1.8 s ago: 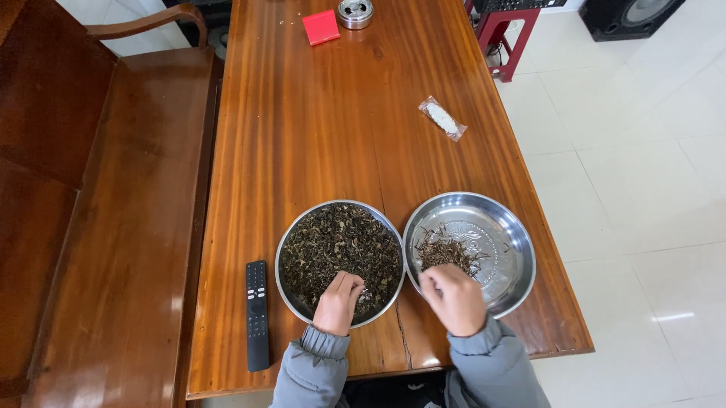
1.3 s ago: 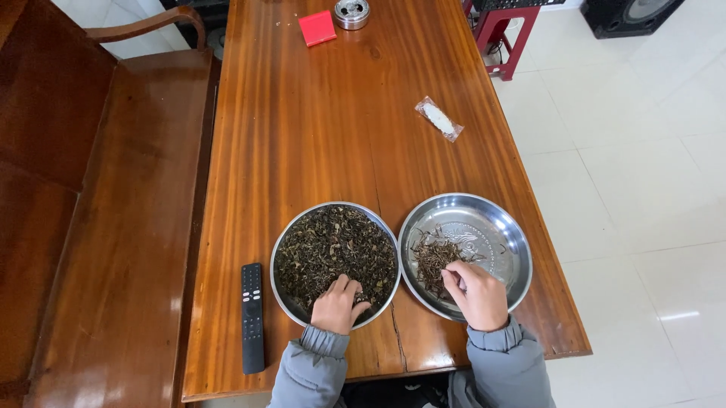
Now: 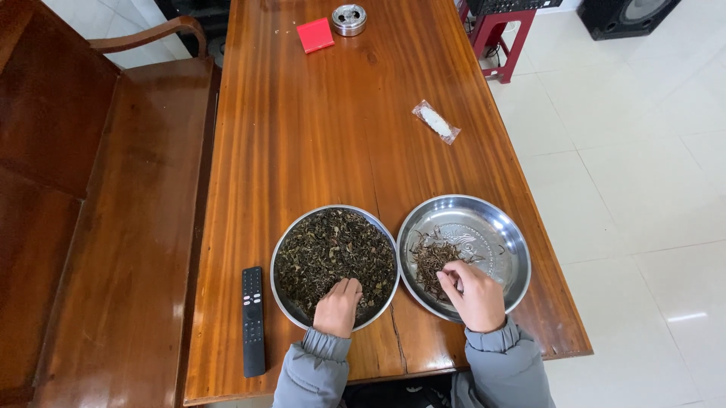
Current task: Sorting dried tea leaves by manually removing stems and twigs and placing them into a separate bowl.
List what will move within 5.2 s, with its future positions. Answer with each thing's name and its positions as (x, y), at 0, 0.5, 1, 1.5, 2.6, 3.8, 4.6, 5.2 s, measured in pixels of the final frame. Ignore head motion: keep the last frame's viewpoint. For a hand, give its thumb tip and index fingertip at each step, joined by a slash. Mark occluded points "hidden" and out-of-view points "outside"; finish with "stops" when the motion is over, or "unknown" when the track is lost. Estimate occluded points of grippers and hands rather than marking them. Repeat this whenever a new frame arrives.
left hand: (360, 292)/(356, 295) (357, 286)/(351, 285) (346, 273)/(344, 273) (333, 264)/(337, 261) (339, 282)/(339, 280) (341, 284)/(340, 282) (338, 289)/(341, 277) (349, 287)/(346, 284)
right hand: (440, 275)/(447, 271) (442, 274)/(445, 276) (440, 276)/(444, 276) (433, 279)/(438, 279) (431, 279)/(434, 279) (428, 281)/(432, 279) (425, 282)/(428, 282) (418, 286)/(421, 284)

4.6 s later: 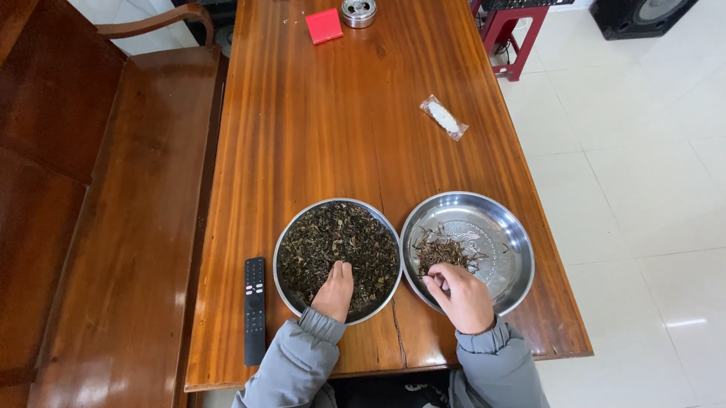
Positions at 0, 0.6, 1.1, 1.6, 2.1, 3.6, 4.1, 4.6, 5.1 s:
thin brown tea stem: hidden hidden (390, 285) (398, 287) (431, 282) hidden hidden hidden hidden
left hand: (341, 282)/(344, 270) (351, 279)/(349, 277) (386, 286)/(382, 284) (398, 289)/(395, 290) (379, 293)/(376, 296) (354, 279)/(351, 278) (351, 284)/(348, 280) (333, 289)/(306, 268) (340, 288)/(323, 253)
right hand: (428, 277)/(431, 277) (422, 280)/(425, 279) (397, 291)/(398, 285) (400, 289)/(406, 289) (431, 282)/(433, 282) (418, 296)/(425, 291) (402, 293)/(404, 286) (366, 286)/(363, 269) (343, 291)/(335, 262)

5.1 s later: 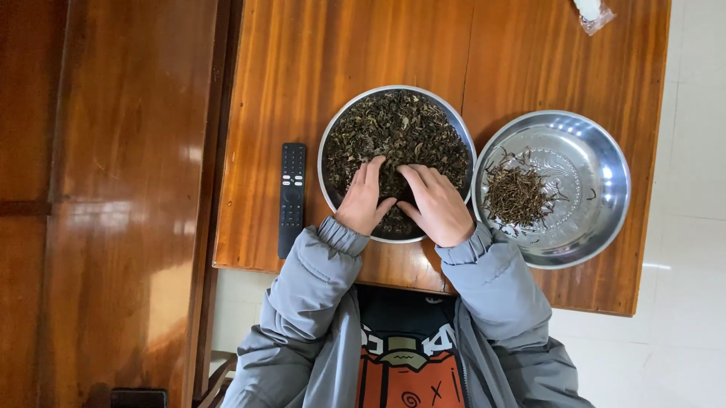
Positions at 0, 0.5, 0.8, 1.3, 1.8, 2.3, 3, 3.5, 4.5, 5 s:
left hand: (394, 197)/(383, 154) (395, 192)/(386, 158) (397, 188)/(391, 157) (390, 179)/(396, 160) (381, 174)/(397, 159) (381, 174)/(400, 157) (386, 179)/(404, 163) (386, 178)/(404, 164) (393, 181)/(404, 161) (398, 188)/(404, 161)
right hand: (401, 203)/(400, 169) (400, 194)/(398, 174) (401, 187)/(398, 171) (406, 184)/(401, 170) (408, 180)/(405, 172) (418, 180)/(416, 176) (418, 178)/(415, 180) (418, 179)/(418, 184) (412, 179)/(412, 179) (408, 182)/(403, 182)

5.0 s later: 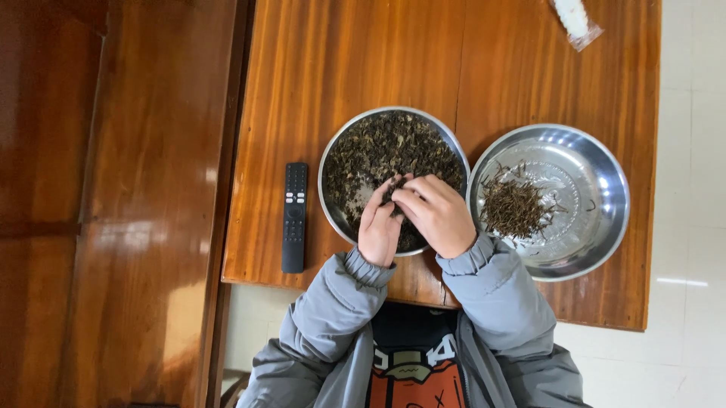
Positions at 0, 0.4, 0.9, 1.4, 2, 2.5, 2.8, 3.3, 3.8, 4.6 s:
left hand: (392, 204)/(397, 177) (391, 209)/(395, 180) (398, 218)/(400, 182) (396, 216)/(392, 178) (390, 220)/(382, 172) (374, 207)/(392, 176) (386, 202)/(385, 190) (389, 208)/(382, 193) (385, 202)/(379, 198) (380, 193)/(380, 189)
right hand: (398, 197)/(394, 197) (397, 194)/(396, 198) (399, 200)/(404, 207) (405, 206)/(401, 202) (404, 204)/(407, 205) (420, 204)/(418, 205) (420, 205)/(415, 203) (420, 209)/(424, 215) (430, 214)/(439, 223) (537, 233)/(545, 228)

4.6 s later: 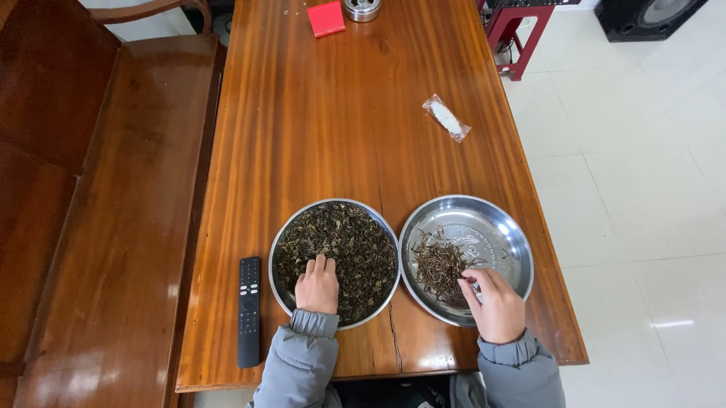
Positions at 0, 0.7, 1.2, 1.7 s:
left hand: (331, 272)/(330, 269) (331, 274)/(333, 271) (346, 275)/(349, 270) (351, 279)/(354, 278)
right hand: (461, 281)/(466, 276) (408, 290)/(413, 283) (371, 287)/(371, 269) (360, 279)/(360, 277)

